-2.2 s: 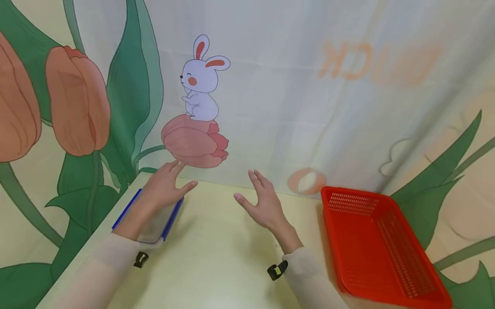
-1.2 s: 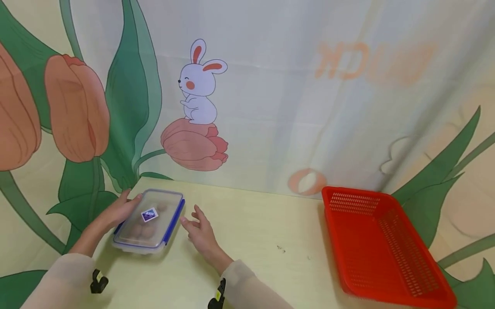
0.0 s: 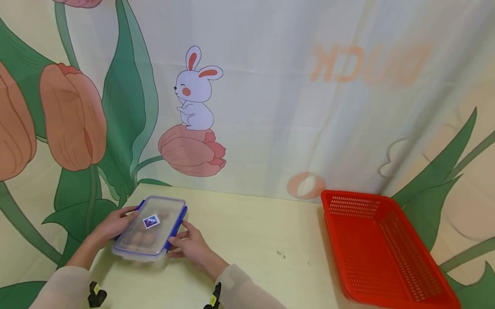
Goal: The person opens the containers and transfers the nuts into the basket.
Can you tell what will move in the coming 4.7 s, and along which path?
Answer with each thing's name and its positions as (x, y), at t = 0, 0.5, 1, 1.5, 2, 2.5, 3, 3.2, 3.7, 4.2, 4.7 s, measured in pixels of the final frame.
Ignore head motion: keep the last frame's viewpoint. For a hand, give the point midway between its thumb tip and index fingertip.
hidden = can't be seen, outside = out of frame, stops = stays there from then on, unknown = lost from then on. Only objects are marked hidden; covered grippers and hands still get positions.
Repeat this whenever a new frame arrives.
clear plastic container with blue latches: (150, 233) (183, 218) (229, 215) (258, 232) (261, 238) stops
clear lid with blue rim: (152, 224) (183, 210) (228, 208) (258, 226) (260, 232) stops
left hand: (146, 205) (173, 195) (213, 193) (239, 206) (242, 213) stops
right hand: (181, 223) (211, 204) (252, 202) (279, 217) (281, 222) (278, 221) stops

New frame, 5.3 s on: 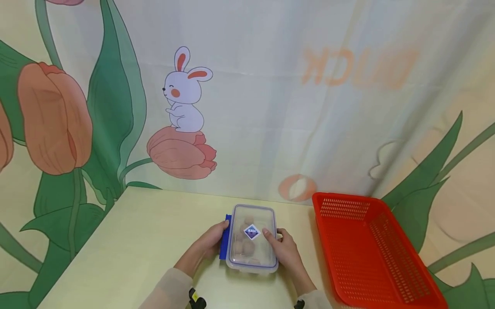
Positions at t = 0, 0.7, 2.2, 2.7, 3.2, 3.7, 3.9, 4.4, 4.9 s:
clear lid with blue rim: (253, 235) (252, 236) (250, 230) (237, 217) (217, 206) (198, 203) (193, 200) (185, 214) (178, 226)
left hand: (234, 218) (231, 216) (232, 217) (219, 206) (200, 189) (178, 183) (172, 182) (170, 198) (165, 212)
right hand: (268, 224) (269, 223) (270, 227) (258, 217) (240, 211) (222, 210) (222, 206) (214, 213) (206, 223)

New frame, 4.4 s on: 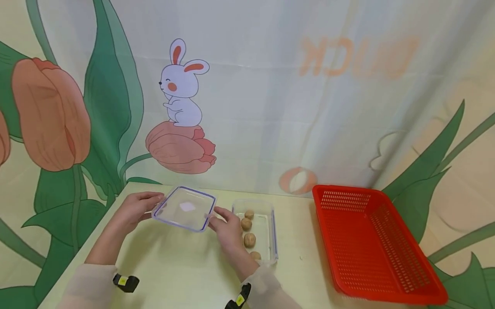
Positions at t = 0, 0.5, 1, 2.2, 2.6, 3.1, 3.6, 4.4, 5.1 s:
clear lid with blue rim: (185, 209) (179, 220) (177, 232) stops
left hand: (171, 193) (166, 207) (165, 216) (165, 220) (165, 220) (165, 215) (209, 203) (236, 203) (236, 204)
right hand: (214, 207) (207, 217) (205, 227) (203, 234) (198, 238) (201, 236) (233, 210) (249, 204) (248, 209)

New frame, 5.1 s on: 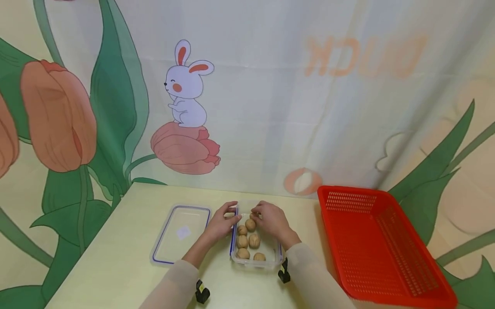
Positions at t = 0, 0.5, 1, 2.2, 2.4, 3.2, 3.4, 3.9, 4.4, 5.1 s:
small walnut: (254, 216) (255, 217) (255, 217) (293, 198) (315, 202) (341, 232) (340, 233) (339, 237) (339, 238) (343, 248)
right hand: (252, 209) (253, 212) (254, 211) (288, 196) (309, 199) (334, 225) (332, 226) (330, 230) (330, 231) (329, 224)

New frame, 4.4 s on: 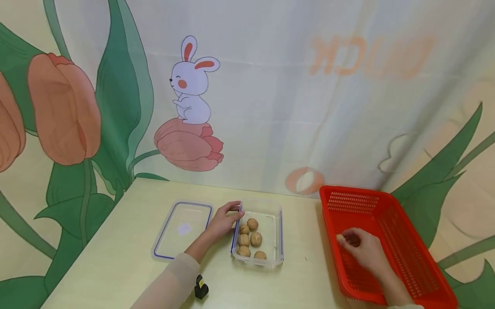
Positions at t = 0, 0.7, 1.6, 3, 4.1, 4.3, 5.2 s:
small walnut: (340, 239) (344, 249) stops
round walnut: (252, 224) (252, 224) (252, 224) (253, 224) (252, 220) (254, 219) (278, 205)
right hand: (331, 231) (330, 224) (266, 213) (251, 216) (252, 214) (252, 212) (276, 200)

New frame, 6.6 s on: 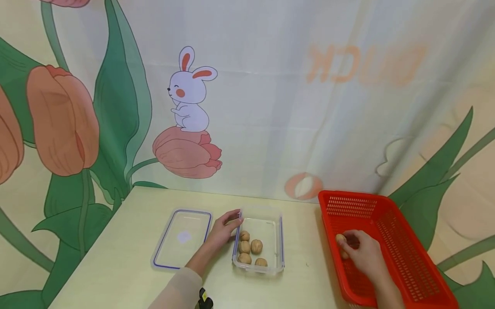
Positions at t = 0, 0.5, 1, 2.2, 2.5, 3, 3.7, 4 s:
round walnut: (340, 239) (339, 240) (340, 240) (376, 263) stops
right hand: (333, 230) (331, 230) (331, 231) (296, 218) (266, 220) (254, 231) (255, 239) (255, 239)

